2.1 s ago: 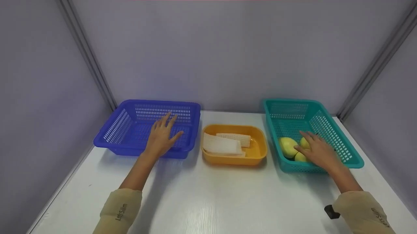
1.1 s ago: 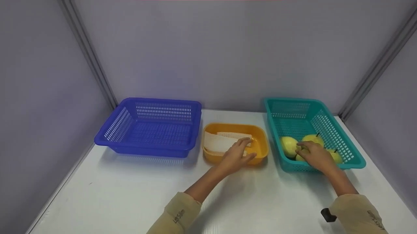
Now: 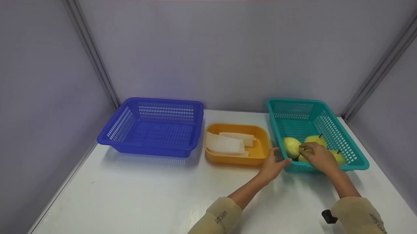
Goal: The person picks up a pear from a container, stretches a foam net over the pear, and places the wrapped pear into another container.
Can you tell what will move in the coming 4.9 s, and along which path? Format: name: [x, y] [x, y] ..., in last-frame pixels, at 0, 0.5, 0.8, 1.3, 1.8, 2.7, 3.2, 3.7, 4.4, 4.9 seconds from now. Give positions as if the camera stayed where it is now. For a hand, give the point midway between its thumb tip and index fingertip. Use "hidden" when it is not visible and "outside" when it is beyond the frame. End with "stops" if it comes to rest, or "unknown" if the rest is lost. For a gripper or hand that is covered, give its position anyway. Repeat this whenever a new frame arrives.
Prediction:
yellow-green pear: [306, 157] [306, 157] [306, 157] [306, 157] [306, 157] [308, 157] [310, 155] [311, 152] [303, 146] [297, 147]
right hand: [298, 149] [304, 147] [309, 150] [307, 154] [307, 154] [307, 155] [311, 152] [312, 145] [302, 141] [296, 143]

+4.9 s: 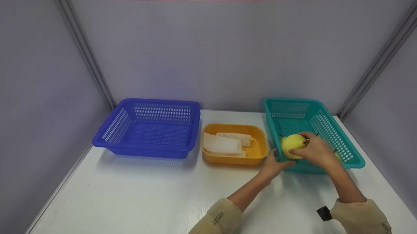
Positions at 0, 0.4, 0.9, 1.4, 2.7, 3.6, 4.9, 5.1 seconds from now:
yellow-green pear: [295, 147] [285, 151] [270, 158] [261, 167] [238, 177] [234, 184] stops
left hand: [284, 155] [279, 155] [269, 159] [259, 168] [237, 179] [232, 185] stops
right hand: [293, 142] [284, 147] [267, 156] [256, 165] [237, 175] [234, 182] stops

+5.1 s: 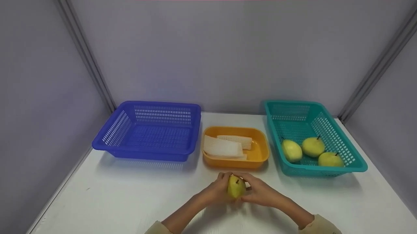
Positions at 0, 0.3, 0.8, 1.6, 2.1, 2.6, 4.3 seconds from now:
white foam net sleeve: [223, 146] [223, 146] [223, 146] [223, 146] [223, 146] [223, 146] [235, 135]
left hand: [235, 187] [233, 185] [223, 170] [207, 154] stops
right hand: [235, 185] [234, 185] [234, 185] [239, 157] [242, 152] [233, 148] [250, 141]

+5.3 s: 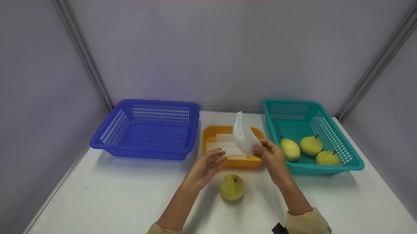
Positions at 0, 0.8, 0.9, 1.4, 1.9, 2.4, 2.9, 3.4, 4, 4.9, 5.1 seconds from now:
white foam net sleeve: [245, 136] [255, 141] [253, 142] [244, 145] [250, 156] [247, 163] [241, 169] [236, 177] [234, 181] stops
left hand: [219, 150] [236, 157] [234, 156] [231, 156] [237, 163] [227, 155] [227, 160] [222, 168] [220, 175] [221, 180] [221, 183]
right hand: [254, 144] [249, 151] [250, 151] [249, 153] [251, 155] [247, 160] [248, 161] [245, 170] [243, 177] stops

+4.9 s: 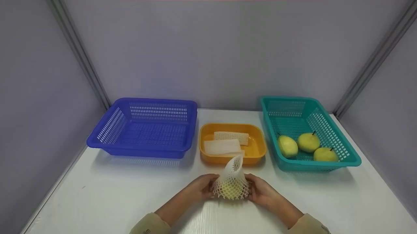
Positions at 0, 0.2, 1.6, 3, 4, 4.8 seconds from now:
yellow-green pear: [231, 187] [231, 187] [231, 186] [231, 185] [232, 186] [236, 168]
white foam net sleeve: [231, 181] [231, 180] [231, 181] [231, 183] [232, 184] [236, 166]
left hand: [220, 178] [219, 180] [228, 180] [226, 187] [223, 190] [229, 173]
right hand: [241, 176] [242, 176] [234, 179] [233, 184] [232, 184] [241, 169]

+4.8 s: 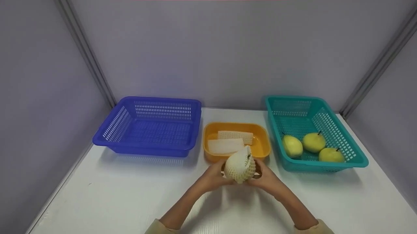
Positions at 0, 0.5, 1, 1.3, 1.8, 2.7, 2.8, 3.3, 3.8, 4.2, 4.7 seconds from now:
yellow-green pear: [240, 168] [243, 158] [241, 158] [241, 158] [241, 158] [242, 153] [242, 148] [238, 140] [236, 139] [236, 140] [237, 143]
white foam net sleeve: [240, 166] [243, 155] [241, 156] [241, 156] [241, 157] [242, 150] [242, 146] [238, 138] [235, 139] [236, 140] [237, 142]
left hand: [233, 172] [237, 161] [238, 160] [238, 160] [237, 161] [239, 156] [238, 151] [232, 138] stops
right hand: [245, 168] [249, 158] [248, 158] [248, 158] [248, 158] [249, 152] [249, 148] [248, 140] [249, 138] [250, 138] [251, 141]

